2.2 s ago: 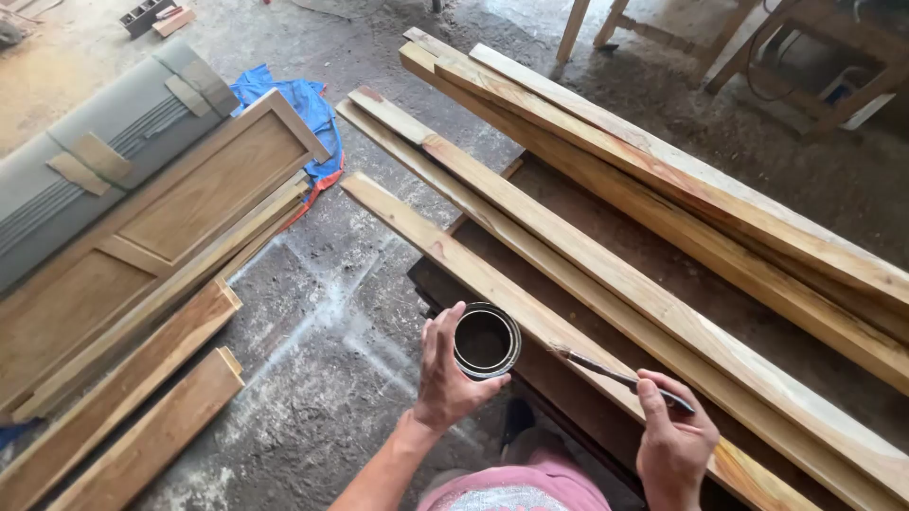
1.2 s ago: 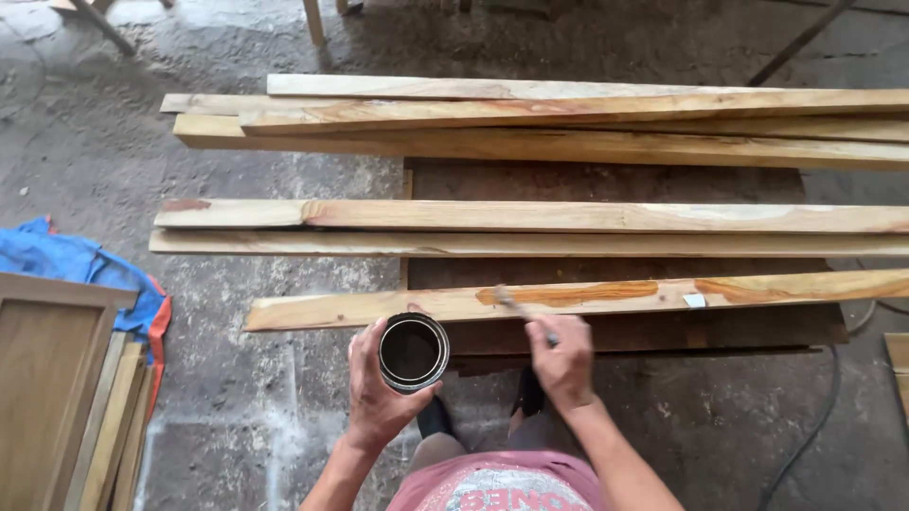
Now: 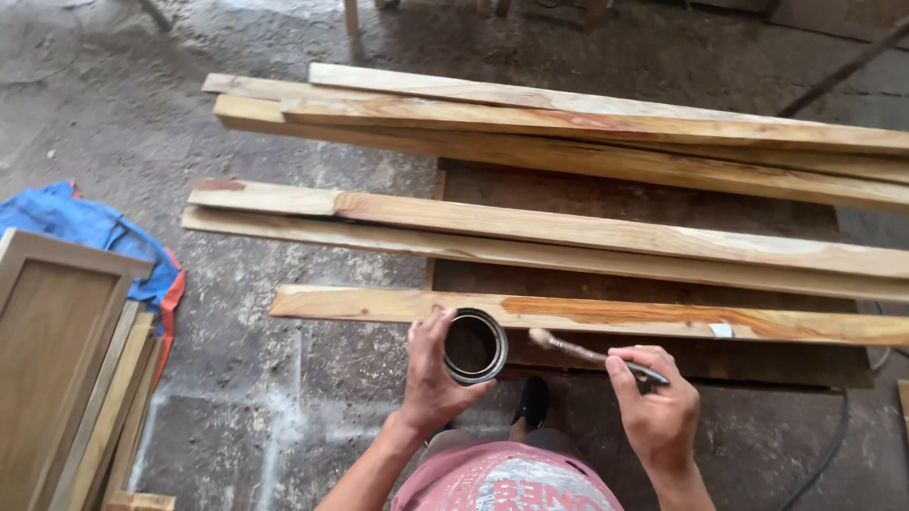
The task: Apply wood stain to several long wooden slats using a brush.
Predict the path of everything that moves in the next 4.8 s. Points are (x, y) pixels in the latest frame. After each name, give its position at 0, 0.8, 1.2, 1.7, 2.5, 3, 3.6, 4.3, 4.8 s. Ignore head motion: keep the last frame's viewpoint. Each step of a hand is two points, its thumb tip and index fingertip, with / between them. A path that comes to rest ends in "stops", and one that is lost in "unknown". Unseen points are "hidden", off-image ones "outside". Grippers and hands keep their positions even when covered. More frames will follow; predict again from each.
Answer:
open can of wood stain: (473, 346) (432, 325) (362, 324) (261, 385) (216, 449) (226, 445) (254, 419) (278, 396) (338, 377)
small paintbrush: (596, 358) (519, 337) (536, 314) (490, 318) (297, 299) (304, 325) (392, 329) (338, 331) (384, 383)
left hand: (488, 378)/(446, 311) (456, 361)/(410, 294) (397, 354)/(327, 299) (304, 403)/(216, 367) (267, 461)/(161, 446) (277, 459)/(177, 439) (298, 436)/(208, 404) (319, 419)/(236, 375) (367, 405)/(306, 349)
right hand: (613, 361)/(616, 355) (536, 343)/(537, 335) (548, 321)/(551, 314) (490, 328)/(492, 321) (304, 307)/(306, 296) (307, 331)/(309, 320) (400, 340)/(400, 331) (349, 348)/(345, 335) (397, 395)/(396, 382)

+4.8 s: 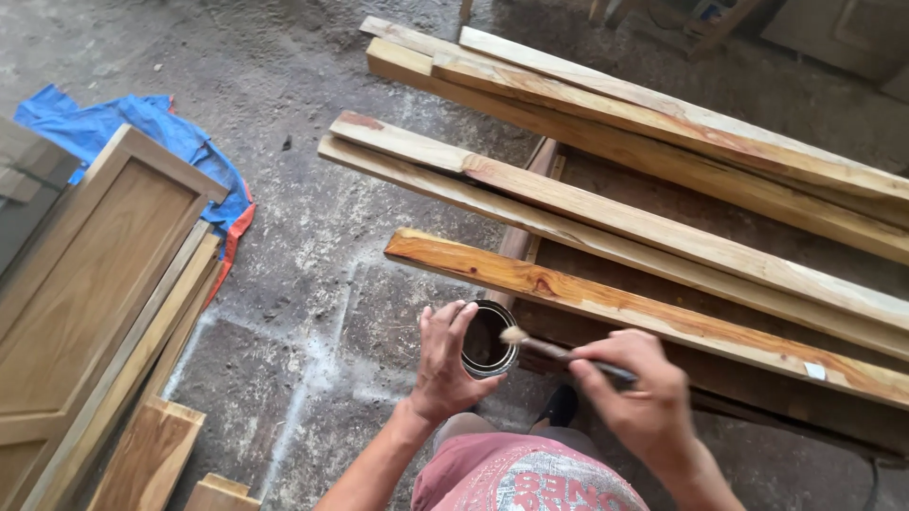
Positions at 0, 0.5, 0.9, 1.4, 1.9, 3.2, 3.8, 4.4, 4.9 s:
open can of wood stain: (486, 339) (561, 359) (584, 340) (533, 333) (543, 337) (615, 341) (620, 346) (560, 341) (486, 339)
small paintbrush: (565, 355) (614, 382) (690, 395) (603, 345) (764, 396) (899, 427) (776, 389) (598, 359) (502, 339)
left hand: (501, 373)/(470, 305) (571, 401)/(553, 322) (590, 380)/(577, 303) (546, 372)/(518, 297) (550, 372)/(529, 298) (618, 380)/(605, 302) (620, 382)/(608, 306) (573, 379)/(545, 307) (507, 374)/(464, 309)
right hand: (578, 369)/(579, 356) (615, 394)/(618, 385) (712, 415)/(710, 404) (610, 363)/(615, 353) (764, 406)/(771, 403) (906, 436)/outside (777, 400)/(787, 394) (592, 369)/(597, 356) (596, 331)/(617, 291)

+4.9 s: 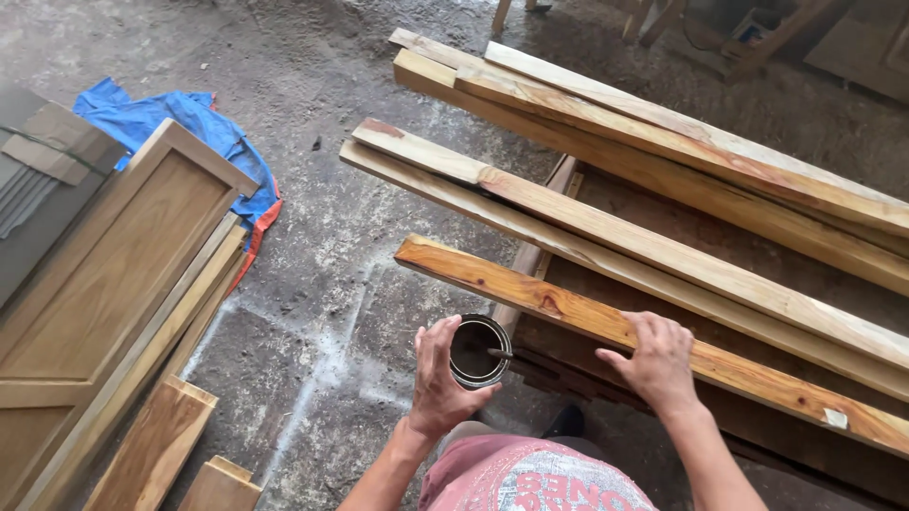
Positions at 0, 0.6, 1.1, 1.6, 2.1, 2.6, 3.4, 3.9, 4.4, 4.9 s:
open can of wood stain: (477, 351) (452, 343) (481, 343) (537, 341) (538, 338) (545, 314) (461, 284) (387, 288) (348, 286) (346, 284)
small paintbrush: (493, 352) (471, 343) (500, 344) (563, 348) (553, 337) (626, 337) (621, 318) (601, 320) (429, 252) (460, 268)
long wooden slat with white tag: (800, 397) (803, 404) (810, 382) (820, 389) stops
left hand: (496, 387)/(457, 319) (474, 379)/(427, 314) (500, 378)/(458, 308) (546, 377)/(522, 304) (550, 379)/(526, 303) (557, 352)/(531, 278) (482, 319)/(434, 251) (404, 327)/(364, 254) (369, 323)/(323, 252) (368, 322)/(319, 252)
right hand: (594, 352)/(620, 313) (639, 366)/(644, 325) (654, 342)/(681, 315) (562, 378)/(577, 326) (549, 350)/(548, 335) (643, 353)/(649, 343) (626, 326)/(632, 317) (603, 330)/(610, 326) (433, 267)/(435, 255) (462, 281)/(463, 272)

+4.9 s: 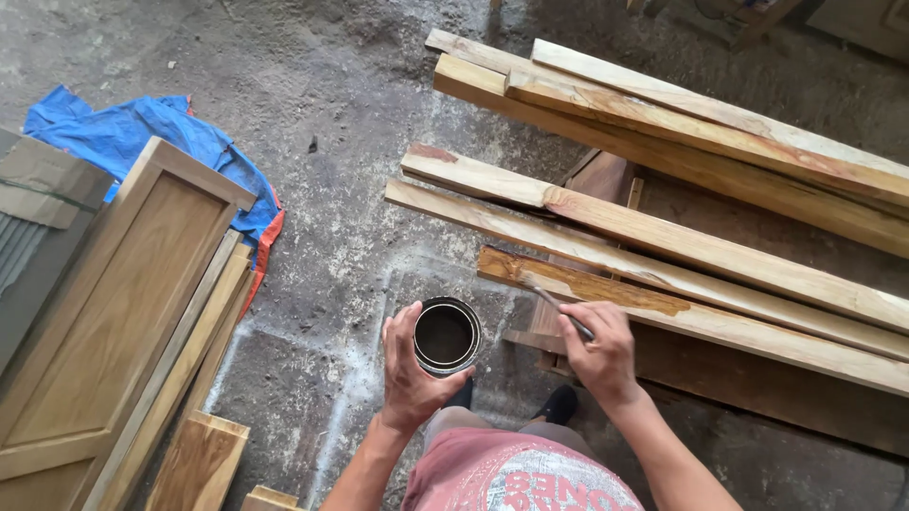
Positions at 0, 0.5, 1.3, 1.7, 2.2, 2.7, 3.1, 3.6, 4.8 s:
open can of wood stain: (445, 335) (453, 339) (499, 345) (539, 354) (598, 370) (623, 343) (594, 336) (575, 338) (778, 411)
small paintbrush: (558, 305) (547, 291) (608, 330) (633, 383) (662, 399) (763, 398) (659, 348) (751, 356) (871, 415)
left hand: (468, 370)/(416, 306) (475, 371)/(425, 308) (513, 380)/(478, 308) (546, 390)/(528, 315) (599, 408)/(597, 331) (626, 384)/(619, 299) (602, 375)/(585, 294) (582, 378)/(566, 300) (779, 443)/(768, 369)
right hand: (562, 319)/(564, 309) (551, 304)/(553, 295) (613, 342)/(617, 334) (643, 397)/(649, 390) (663, 409)/(671, 401) (781, 419)/(784, 405) (664, 366)/(670, 359) (751, 366)/(752, 364) (874, 426)/(886, 420)

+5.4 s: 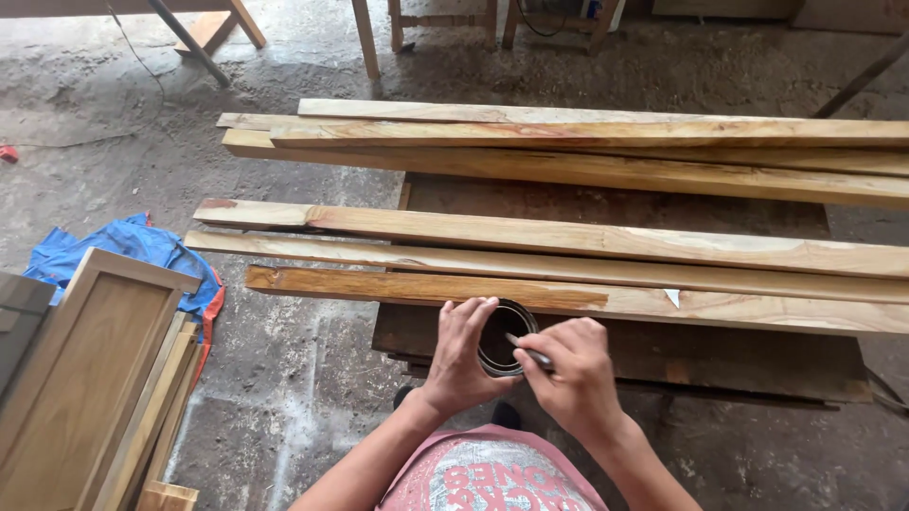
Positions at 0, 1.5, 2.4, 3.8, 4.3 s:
open can of wood stain: (503, 338) (413, 337) (417, 324) (505, 279) (553, 280)
small paintbrush: (528, 351) (660, 327) (611, 334) (650, 326) (815, 333)
left hand: (518, 376)/(490, 299) (439, 367)/(381, 305) (440, 355)/(382, 289) (521, 317)/(485, 245) (572, 313)/(524, 242)
right hand: (518, 354)/(522, 343) (662, 333)/(666, 331) (616, 345)/(619, 339) (671, 338)/(670, 332) (826, 343)/(835, 340)

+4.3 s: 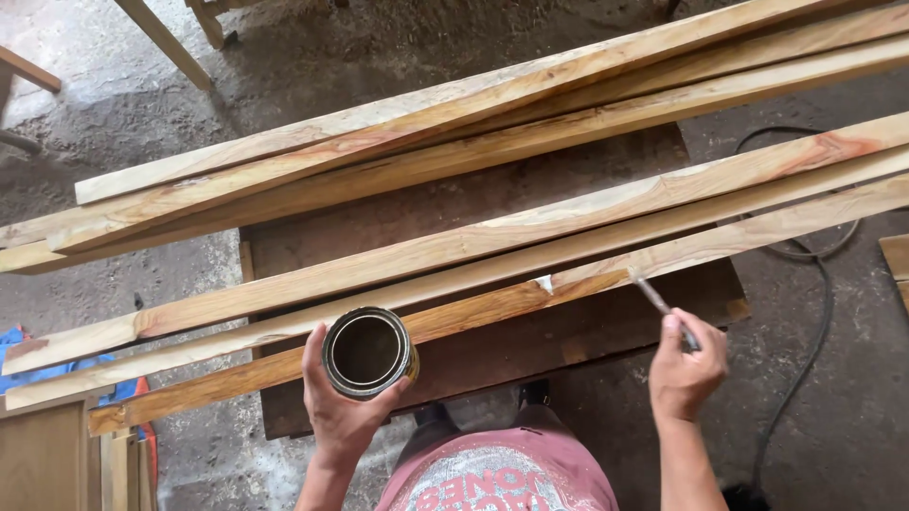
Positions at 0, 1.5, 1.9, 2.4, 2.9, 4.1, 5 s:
open can of wood stain: (369, 353) (482, 359) (494, 380) (527, 403) (615, 313) (691, 256) (694, 274)
small paintbrush: (662, 307) (687, 307) (656, 373) (558, 429) (739, 318) outside outside
left hand: (404, 378)/(319, 325) (512, 384)/(433, 329) (516, 404)/(453, 351) (547, 429)/(512, 381) (634, 347)/(593, 285) (715, 282)/(650, 223) (717, 301)/(655, 243)
right hand: (673, 316)/(681, 311) (690, 323)/(695, 316) (670, 384)/(676, 379) (543, 429)/(544, 418) (773, 326)/(765, 317) outside outside

